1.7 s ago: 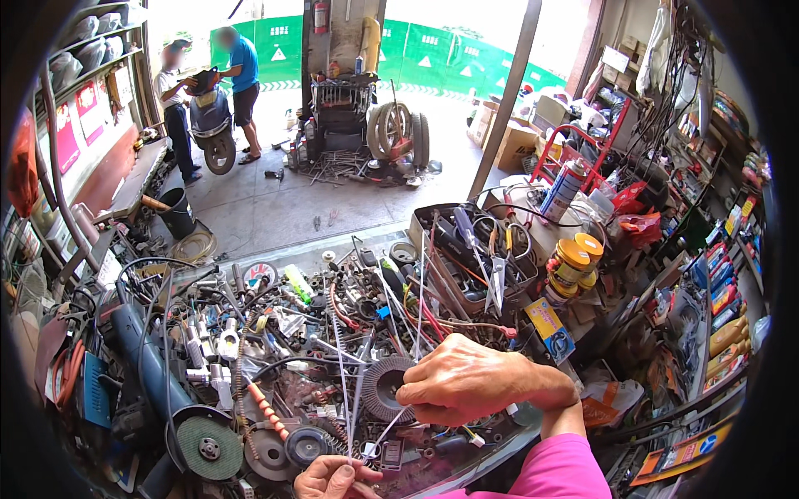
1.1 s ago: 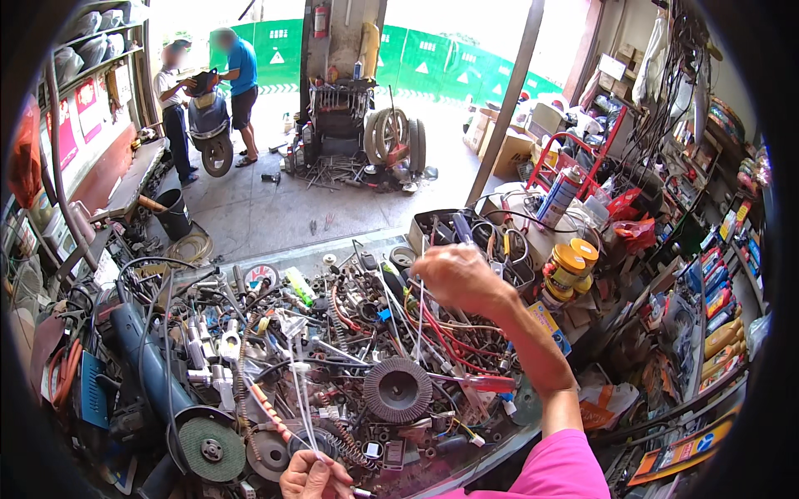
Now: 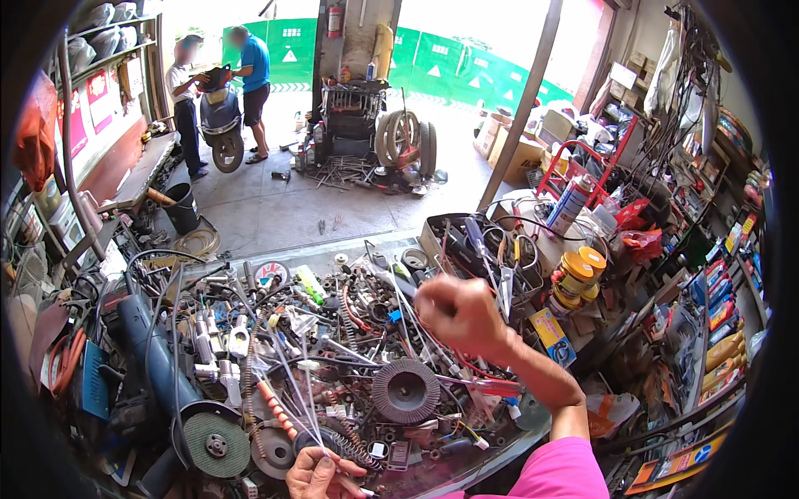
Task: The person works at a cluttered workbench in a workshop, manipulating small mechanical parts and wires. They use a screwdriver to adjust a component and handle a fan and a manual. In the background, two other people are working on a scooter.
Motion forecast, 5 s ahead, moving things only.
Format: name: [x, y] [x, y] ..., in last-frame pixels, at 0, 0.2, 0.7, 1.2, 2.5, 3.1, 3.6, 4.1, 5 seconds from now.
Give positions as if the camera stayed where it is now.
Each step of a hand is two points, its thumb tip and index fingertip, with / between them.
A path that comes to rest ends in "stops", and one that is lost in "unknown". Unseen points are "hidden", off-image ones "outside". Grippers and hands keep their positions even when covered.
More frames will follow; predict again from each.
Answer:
bunch of white cable ties: [300, 397] [340, 403] [402, 302] hidden hidden hidden hidden hidden hidden
left hand: [331, 455]/[337, 453] [346, 462]/[352, 458] [336, 462]/[347, 458] [333, 489]/[324, 473] outside outside outside outside outside
right hand: [422, 311]/[421, 307] [382, 443]/[348, 431] [396, 312]/[419, 320] [378, 388]/[372, 386] [265, 496]/[248, 483] outside outside outside/[294, 495] outside

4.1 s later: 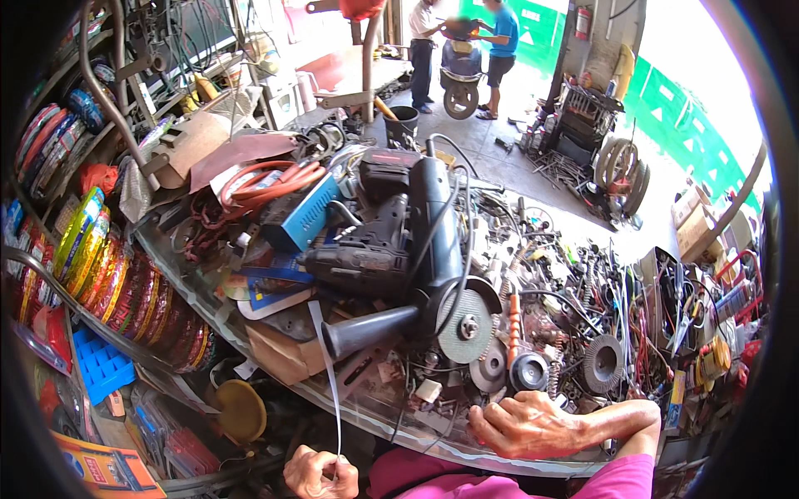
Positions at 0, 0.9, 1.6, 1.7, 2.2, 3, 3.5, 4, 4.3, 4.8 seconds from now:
white cable tie: [332, 378] [378, 444] [429, 377] [428, 376] [417, 378] stops
blue metal charger box: [302, 215] [302, 215] [302, 215] [302, 215] [302, 215] [277, 214] stops
left hand: [345, 451]/[343, 459] [342, 475]/[338, 476] [414, 408]/[410, 398] [413, 406]/[408, 394] [262, 306]/[253, 299] [288, 300]/[262, 288] [253, 318]/[245, 295] [248, 317]/[248, 304] [245, 305]/[242, 287] [252, 282]/[260, 256]
right hand: [490, 429]/[482, 408] [439, 436]/[404, 418] [481, 395]/[476, 378] [469, 392]/[470, 379] [329, 224]/[294, 201] [302, 217]/[246, 200] [302, 220]/[247, 196] [307, 217]/[253, 192] [306, 217]/[251, 195] [301, 221]/[255, 192]

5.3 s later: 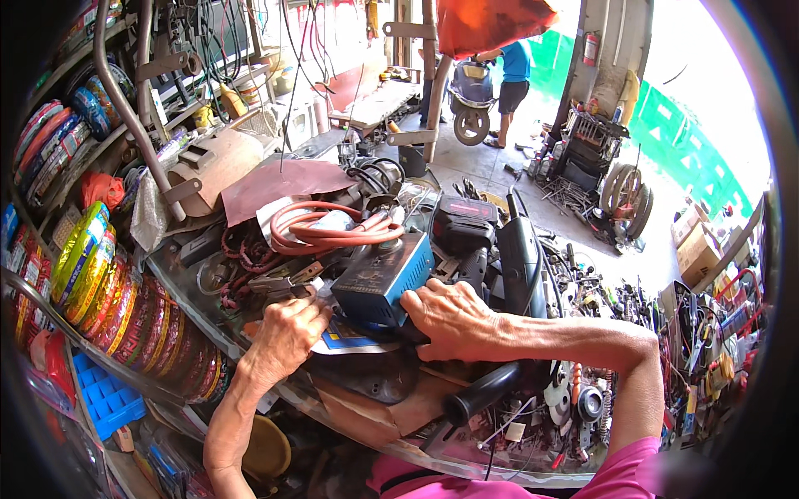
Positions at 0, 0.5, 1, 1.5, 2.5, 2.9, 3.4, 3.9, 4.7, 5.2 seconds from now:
blue printed brochures: [347, 327] [339, 348] [312, 367] [286, 398] [633, 285] [668, 410] [671, 392] stops
round fruit-print hand fan: [277, 335] [270, 335] [227, 387] [187, 414] [537, 246] [673, 264] [634, 324] [634, 324] [634, 324] [695, 293]
white and red hand fan: [356, 348] [355, 381] [323, 431] [272, 468] [581, 340] [685, 311] [644, 340] [687, 317] [629, 328] [623, 322]
round blue hand fan: hidden hidden hidden hidden hidden [643, 322] [608, 345] [595, 310] [568, 311] [621, 329]
left hand: [317, 329]/[325, 311] [315, 366]/[317, 343] [282, 417]/[278, 395] [232, 444]/[226, 424] [490, 383]/[499, 363] [596, 427]/[598, 382] [585, 396]/[588, 388] [590, 384]/[592, 378] [581, 400]/[586, 401] [592, 401]/[593, 394]
right hand: [425, 349]/[418, 308] [425, 352]/[417, 312] [427, 350]/[415, 311] [426, 345]/[424, 313] [651, 339]/[658, 307] [687, 358]/[682, 341] [644, 372]/[643, 360] [693, 351]/[692, 345] [640, 349]/[641, 343] [677, 361]/[672, 364]

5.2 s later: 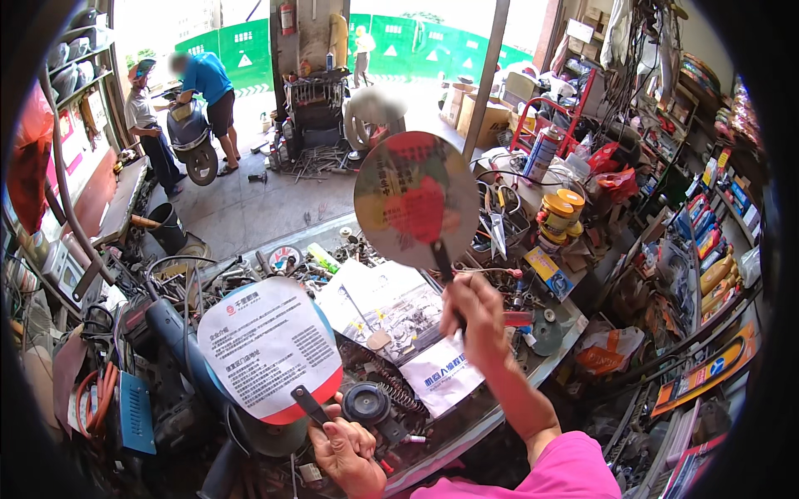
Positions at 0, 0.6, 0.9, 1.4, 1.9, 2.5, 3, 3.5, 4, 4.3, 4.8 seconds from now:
blue printed brochures: [402, 331] [402, 331] [405, 317] [428, 275] [430, 307] [448, 319] [420, 317] [440, 228] hidden hidden hidden
round fruit-print hand fan: [416, 200] [256, 400] [273, 381] [260, 390] [263, 391] [269, 388] [277, 385] [343, 362] [304, 377] [310, 387] [387, 302]
white and red hand fan: [270, 349] [260, 323] [240, 327] [226, 337] [226, 338] [235, 334] [241, 330] [301, 294] [240, 287] [270, 286] [317, 279]
round blue hand fan: [320, 324] [317, 326] [203, 393] [189, 401] [190, 400] [196, 393] [204, 390] hidden hidden hidden hidden
left hand: [332, 424]/[343, 406] [327, 422]/[357, 420] [325, 427]/[357, 438] [311, 431]/[350, 453] [313, 431]/[347, 451] [316, 430]/[349, 448] [323, 426]/[356, 450] [381, 433]/[396, 451] [356, 462]/[370, 461] [342, 476]/[368, 471] [187, 477]/[161, 464]
right hand: [447, 288]/[445, 294] [403, 375]/[414, 335] [432, 364]/[435, 343] [493, 293]/[479, 276] [481, 309]/[470, 291] [499, 306]/[499, 313] [467, 312]/[462, 304] [497, 243]/[485, 228] [381, 369]/[369, 344] [331, 470]/[324, 448] [427, 323]/[417, 349]

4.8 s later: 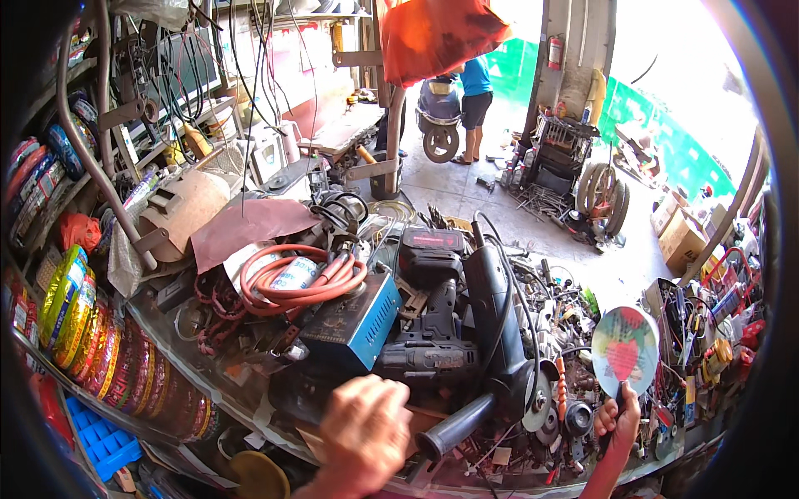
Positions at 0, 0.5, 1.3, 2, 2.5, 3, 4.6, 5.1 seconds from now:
blue metal charger box: [353, 324] [356, 317] [329, 278] [348, 281] [368, 318] [357, 319] stops
round fruit-print hand fan: [624, 353] [597, 357] [590, 362] stops
white and red hand fan: [616, 310] [606, 317] [592, 321] [593, 317] hidden hidden [608, 318] [604, 317]
left hand: [416, 415]/[406, 391] [340, 363]/[359, 327] [317, 314]/[304, 265] [335, 315]/[336, 271] [355, 349]/[371, 329] [402, 427]/[393, 402] [403, 432]/[394, 424] [434, 374]/[452, 348]
right hand: [634, 383]/[620, 397] [601, 390]/[602, 398] [593, 401]/[597, 405] [596, 397]/[597, 405] [597, 392]/[596, 399] [598, 386]/[596, 396] [592, 392]/[589, 402] [586, 396]/[583, 406]

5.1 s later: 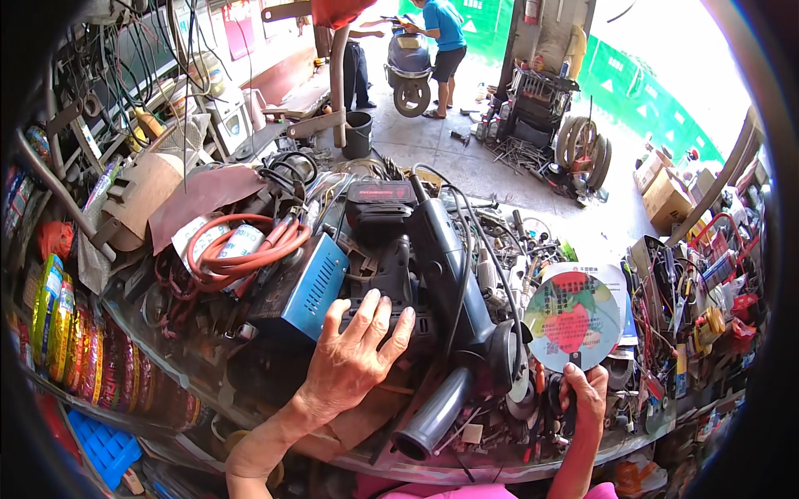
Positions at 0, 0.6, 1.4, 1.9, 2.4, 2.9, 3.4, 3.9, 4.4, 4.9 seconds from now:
round fruit-print hand fan: [572, 322] [570, 324] [571, 326] [570, 325] [570, 325] [576, 316] [596, 293] [598, 318] [546, 311] [500, 358]
white and red hand fan: [587, 277] [587, 277] [589, 279] [591, 276] [588, 275] [593, 272] [583, 228] [598, 246] [584, 256] hidden
black cordless impact wrench: [387, 287] [386, 288] [338, 262] [358, 258] [380, 278] [379, 279] [374, 295] stops
left hand: [389, 344]/[405, 314] [396, 360]/[388, 311] [341, 341]/[295, 275] [366, 340]/[328, 281] [398, 374]/[381, 323] [381, 371]/[393, 317] [480, 489]/[488, 471] [548, 459]/[554, 429] [529, 440]/[533, 423] [533, 413]/[533, 405]
right hand: [568, 366]/[565, 376] [568, 369]/[563, 377] [565, 370]/[559, 377] [564, 370]/[558, 376] [565, 369]/[559, 378] [579, 361]/[576, 379] [603, 355]/[591, 380] [582, 373]/[564, 393] [540, 401]/[518, 408] [539, 436]/[548, 399]

